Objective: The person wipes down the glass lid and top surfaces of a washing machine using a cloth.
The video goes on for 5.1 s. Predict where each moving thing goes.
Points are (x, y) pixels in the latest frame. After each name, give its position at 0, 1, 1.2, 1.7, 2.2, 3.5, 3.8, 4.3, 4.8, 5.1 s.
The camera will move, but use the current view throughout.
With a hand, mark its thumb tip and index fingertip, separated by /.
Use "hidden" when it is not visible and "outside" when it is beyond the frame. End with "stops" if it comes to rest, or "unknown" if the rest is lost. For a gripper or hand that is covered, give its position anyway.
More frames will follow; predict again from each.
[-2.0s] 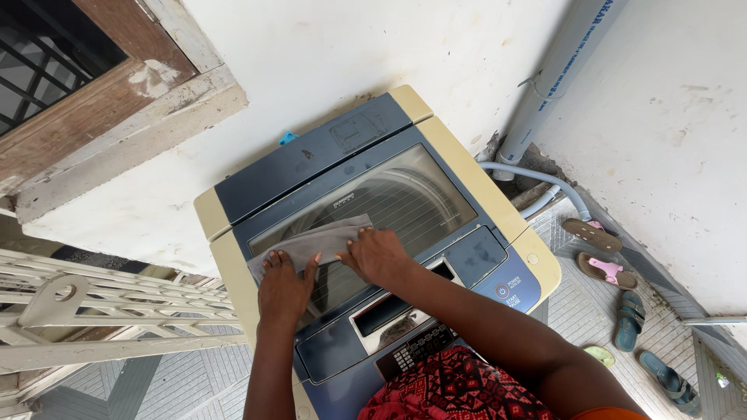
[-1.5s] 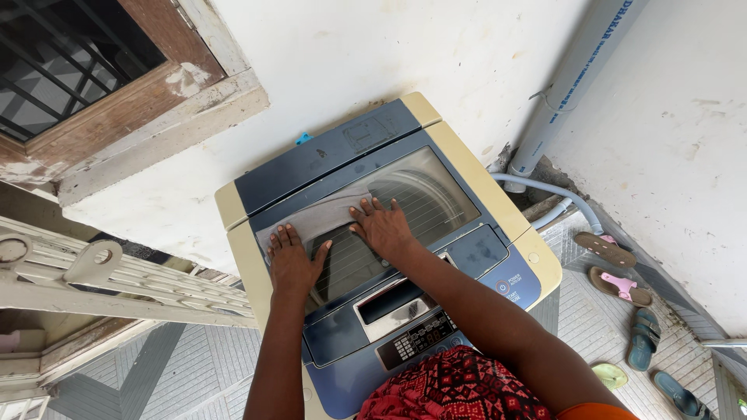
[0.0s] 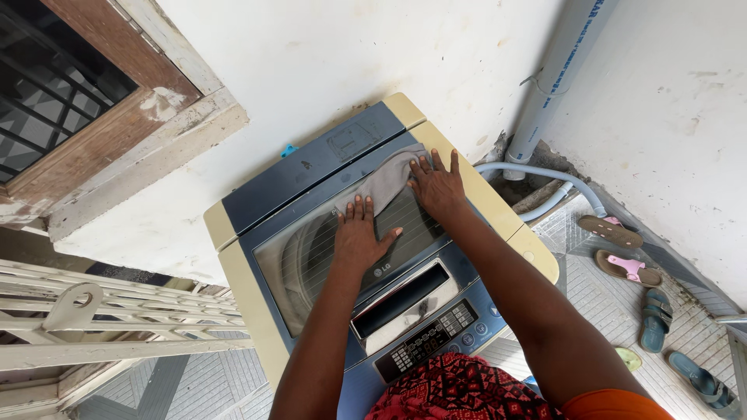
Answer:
grey folded cloth: (383, 183) (405, 224) (396, 212) (383, 187) (384, 220) (345, 199) (351, 237) (356, 267) (336, 216) (339, 214)
left hand: (400, 229)/(366, 198) (422, 264)/(381, 241) (420, 248)/(377, 226) (407, 228)/(369, 199) (386, 252)/(355, 227) (353, 238)/(318, 216) (360, 273)/(320, 251) (365, 285)/(338, 255) (354, 235)/(334, 208) (353, 227)/(333, 201)
right hand: (411, 182)/(414, 161) (427, 215)/(447, 209) (417, 198)/(435, 184) (407, 180)/(416, 160) (412, 226)/(429, 208) (380, 202)/(378, 181) (386, 250)/(388, 222) (367, 279)/(369, 243) (343, 223)/(342, 191) (341, 217)/(341, 186)

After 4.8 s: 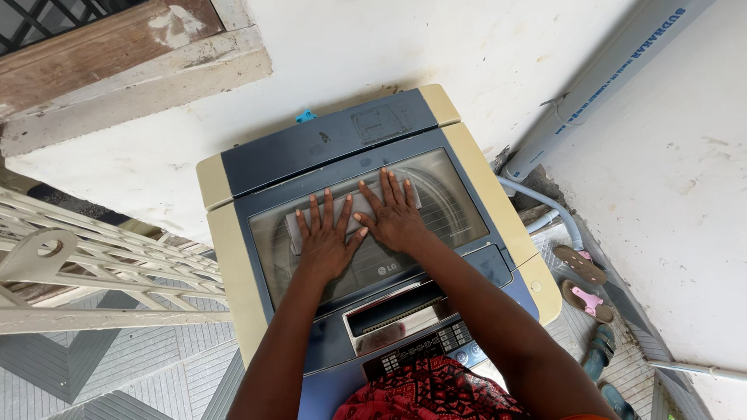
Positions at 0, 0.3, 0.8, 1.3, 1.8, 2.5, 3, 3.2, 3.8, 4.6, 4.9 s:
grey folded cloth: (351, 208) (353, 206) (359, 241) (355, 255) (338, 219) (334, 204) (340, 225) (349, 245) (340, 225) (339, 196) (349, 234)
left hand: (367, 231)/(350, 198) (367, 223)/(350, 191) (377, 267)/(356, 226) (370, 275)/(351, 239) (354, 234)/(335, 204) (353, 217)/(331, 188) (359, 248)/(335, 212) (352, 270)/(341, 239) (325, 247)/(326, 233) (321, 220)/(321, 206) (332, 257)/(329, 245)
right hand: (357, 217)/(362, 182) (356, 209)/(361, 177) (366, 252)/(368, 215) (359, 266)/(364, 227) (344, 229)/(347, 195) (339, 212)/(341, 180) (357, 237)/(353, 209) (379, 247)/(364, 229) (384, 217)/(368, 213) (381, 195)/(362, 180) (393, 237)/(375, 220)

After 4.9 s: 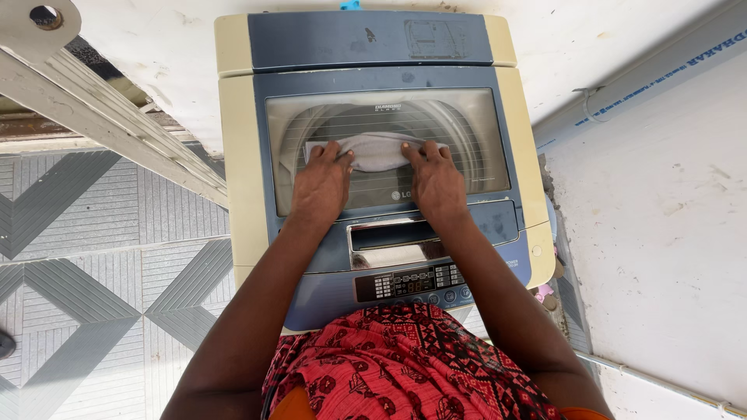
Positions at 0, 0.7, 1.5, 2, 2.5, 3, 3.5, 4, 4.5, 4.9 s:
grey folded cloth: (376, 152) (385, 155) (403, 122) (400, 186) (386, 219) (447, 206) (473, 221) (390, 266) (440, 276) (460, 278)
left hand: (351, 171)/(349, 157) (384, 187)/(363, 154) (395, 154)/(382, 112) (348, 201)/(369, 178) (325, 241)/(347, 227) (399, 221)/(414, 209) (417, 220)/(437, 211) (325, 286)/(348, 267) (391, 305)/(405, 282) (394, 296)/(426, 288)
right hand: (420, 170)/(406, 147) (424, 166)/(419, 151) (446, 138)/(438, 116) (458, 211)/(445, 190) (440, 244)/(426, 215) (493, 234)/(487, 205) (508, 265)/(509, 235) (429, 306)/(428, 271) (473, 296)/(473, 271) (494, 300)/(495, 279)

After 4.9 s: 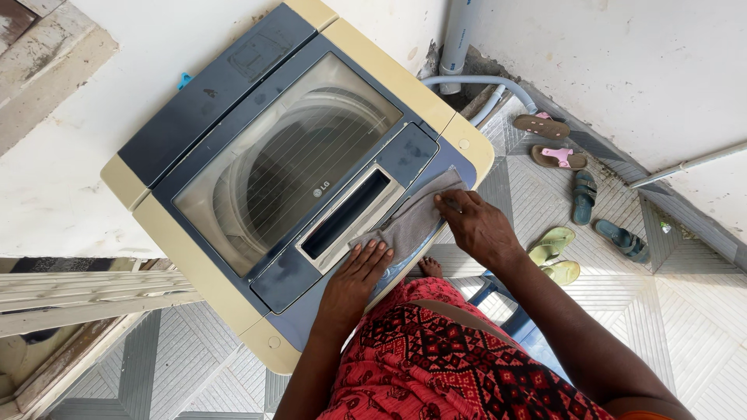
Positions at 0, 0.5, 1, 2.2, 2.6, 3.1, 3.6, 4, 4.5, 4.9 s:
grey folded cloth: (410, 220) (330, 310) (416, 198) (397, 130) (332, 152) (292, 158) (285, 166) (263, 153) (263, 138) (286, 167)
left hand: (372, 275)/(389, 250) (307, 354)/(308, 334) (403, 254)/(398, 225) (418, 203)/(412, 171) (293, 224)/(300, 187) (299, 189)/(288, 172) (281, 196)/(273, 176) (255, 174)/(248, 171) (262, 166)/(246, 162) (284, 186)/(276, 175)
right hand: (450, 215)/(439, 198) (387, 290)/(364, 285) (460, 182)/(445, 167) (384, 130)/(356, 106) (369, 146)/(347, 117) (325, 155)/(301, 155) (313, 151)/(306, 158) (289, 141)/(281, 141) (289, 133)/(277, 122) (312, 173)/(311, 171)

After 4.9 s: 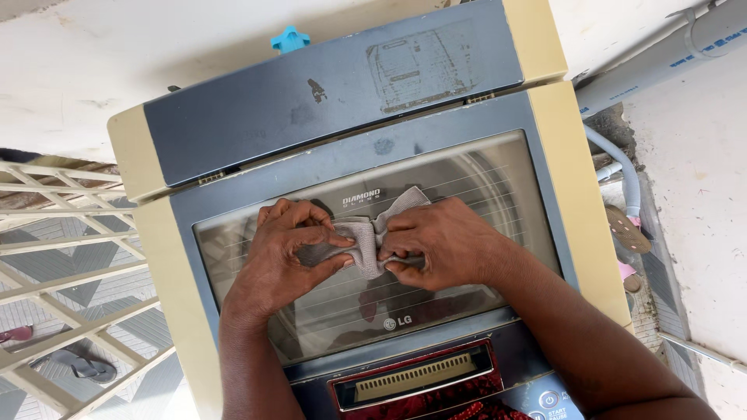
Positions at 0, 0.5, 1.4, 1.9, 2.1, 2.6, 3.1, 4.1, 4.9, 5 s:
grey folded cloth: (365, 237) (367, 235) (353, 195) (361, 207) (360, 215) (356, 199) (364, 233) (350, 205) (359, 203) (350, 202)
left hand: (349, 266)/(347, 243) (345, 255)/(332, 245) (332, 223)/(310, 215) (335, 231)/(322, 221) (336, 237)/(324, 225) (330, 224)/(319, 214) (335, 235)/(329, 227) (325, 222)/(315, 215) (329, 230)/(321, 220) (320, 219)/(310, 208)
right hand: (396, 266)/(395, 260) (389, 248)/(395, 236) (395, 206)/(407, 185) (387, 225)/(395, 201) (382, 225)/(387, 206) (397, 207)/(407, 189) (384, 246)/(394, 233) (387, 211)/(397, 198) (394, 206)/(407, 195) (397, 203)/(411, 193)

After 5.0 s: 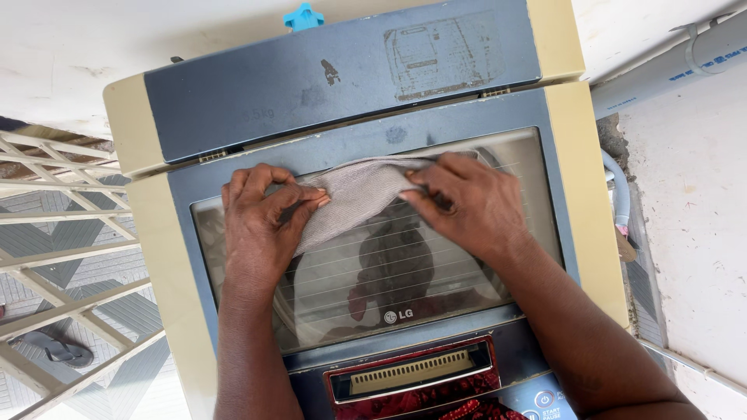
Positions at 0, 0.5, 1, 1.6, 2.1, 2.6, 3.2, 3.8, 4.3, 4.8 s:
grey folded cloth: (360, 191) (360, 187) (369, 188) (378, 213) (405, 217) (415, 239) (393, 179) (400, 226) (392, 251) (305, 210)
left hand: (327, 207)/(318, 195) (319, 193)/(305, 182) (351, 211)/(338, 186) (352, 225)/(340, 211) (389, 234)/(376, 212) (396, 256)/(398, 227) (371, 198)/(379, 177) (374, 245)/(380, 227) (361, 263)/(364, 247) (284, 225)/(280, 210)
right hand: (407, 196)/(421, 187) (398, 215)/(417, 182) (403, 197)/(411, 170) (410, 218)/(424, 200) (446, 220)/(462, 206) (463, 246)/(471, 231) (436, 182)/(444, 165) (455, 244)/(453, 230) (444, 269)/(436, 256) (351, 222)/(347, 212)

